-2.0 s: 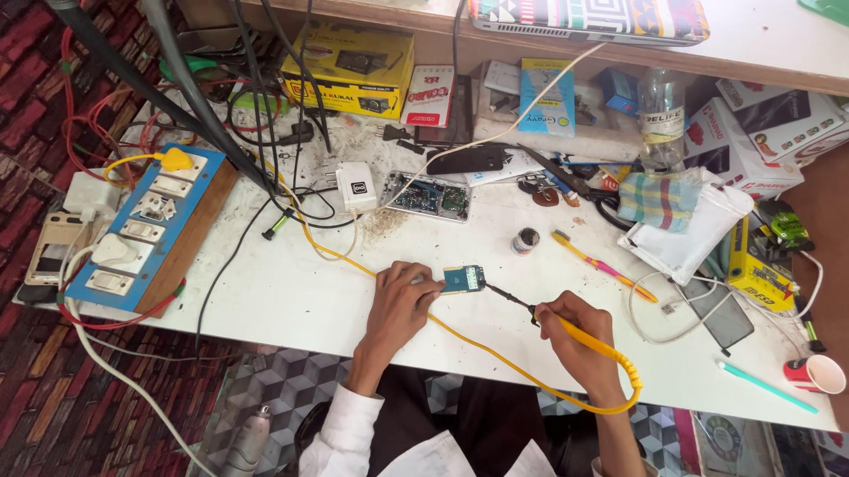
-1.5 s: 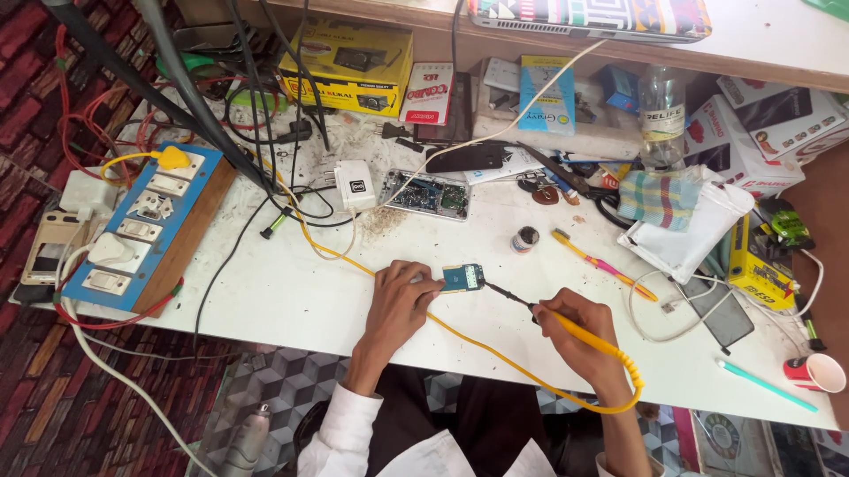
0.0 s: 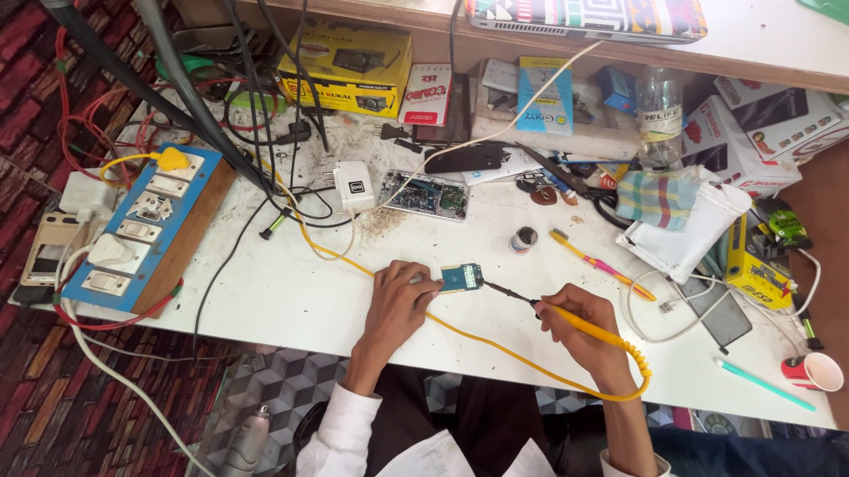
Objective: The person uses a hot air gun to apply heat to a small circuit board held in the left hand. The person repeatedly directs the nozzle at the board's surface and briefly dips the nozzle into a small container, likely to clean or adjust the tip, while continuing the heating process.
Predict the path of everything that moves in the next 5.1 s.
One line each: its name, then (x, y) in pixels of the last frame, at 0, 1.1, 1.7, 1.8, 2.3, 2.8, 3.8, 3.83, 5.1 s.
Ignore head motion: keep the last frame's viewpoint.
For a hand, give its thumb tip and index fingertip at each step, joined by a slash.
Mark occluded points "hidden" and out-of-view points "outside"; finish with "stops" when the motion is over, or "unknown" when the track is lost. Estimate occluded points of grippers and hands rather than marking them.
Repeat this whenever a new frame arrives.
yellow-handled soldering iron: (557, 313) (557, 319) (555, 341) (551, 341) (528, 352) (521, 357) (500, 361) stops
right hand: (544, 309)/(541, 312) (548, 305)/(544, 319) (544, 324)/(540, 332) (540, 327)/(536, 333) (515, 338)/(521, 339) (509, 339)/(515, 347) (491, 348)/(498, 348) stops

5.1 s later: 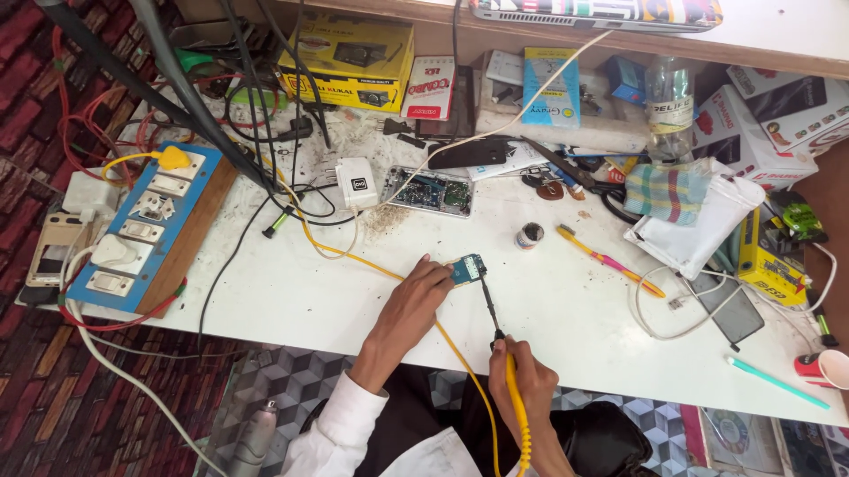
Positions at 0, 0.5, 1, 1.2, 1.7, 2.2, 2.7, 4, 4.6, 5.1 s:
yellow-handled soldering iron: (508, 359) (497, 359) (533, 345) (527, 347) (549, 353) (548, 355) (530, 357) (527, 358) (516, 352) (531, 345)
left hand: (426, 295)/(449, 279) (427, 294)/(449, 279) (423, 296)/(447, 280) (428, 294)/(448, 280) (430, 293)/(446, 283) (431, 291)/(446, 281) (431, 293)/(448, 279) (432, 294)/(450, 280) (446, 298)/(453, 287) (452, 300)/(456, 283)
right hand: (499, 343)/(503, 348) (488, 349)/(497, 342) (522, 322)/(519, 335) (517, 330)/(519, 337) (539, 332)/(535, 343) (538, 336)/(534, 342) (518, 343)/(523, 343) (519, 336)/(520, 346) (506, 334)/(511, 339) (521, 327)/(524, 336)

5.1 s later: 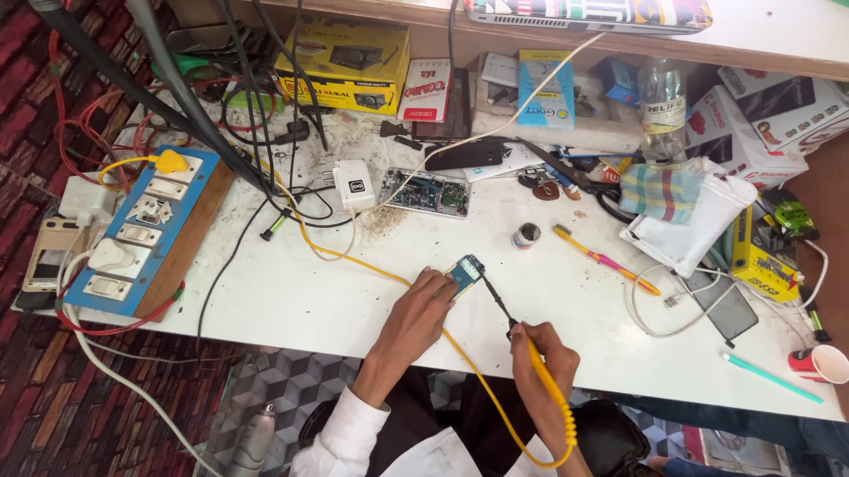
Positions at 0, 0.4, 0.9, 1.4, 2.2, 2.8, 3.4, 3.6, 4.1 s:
small blue circuit board: (464, 273) (466, 272) (475, 283) stops
yellow-handled soldering iron: (529, 347) (549, 341) (565, 363) (577, 362) (579, 358) (535, 371) (568, 364) stops
left hand: (449, 303)/(454, 286) (443, 301)/(455, 287) (431, 303)/(460, 280) (431, 300)/(461, 282) stops
right hand: (519, 329)/(522, 338) (539, 322)/(534, 333) (552, 341)/(548, 349) (564, 343)/(559, 354) (568, 339)/(563, 349) (526, 357)/(531, 352) (557, 343)/(553, 355) stops

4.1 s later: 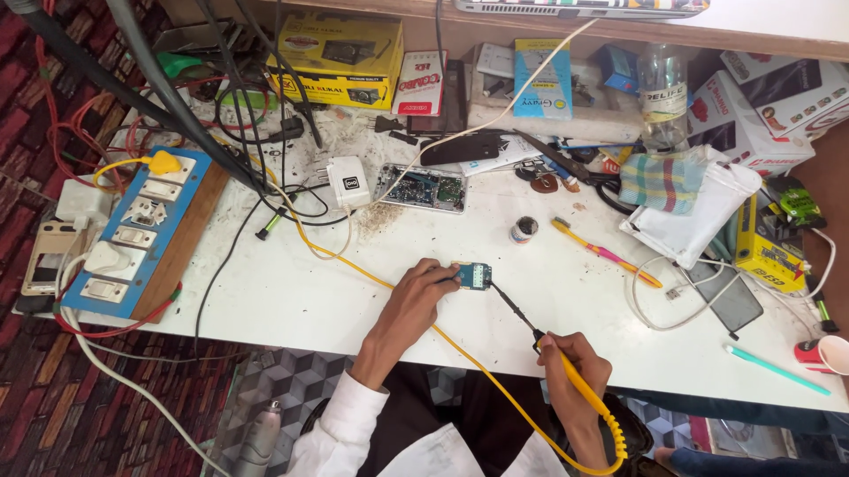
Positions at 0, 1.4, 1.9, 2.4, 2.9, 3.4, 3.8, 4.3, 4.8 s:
yellow-handled soldering iron: (557, 355) (577, 337) (582, 337) (580, 336) (581, 327) (583, 310) stops
right hand: (547, 338)/(545, 343) (562, 318)/(557, 330) (571, 317)/(567, 332) (568, 317)/(565, 332) (567, 310)/(566, 324) (570, 296)/(570, 311) (573, 296)/(572, 309) (569, 295)/(569, 310) (564, 300)/(561, 306)

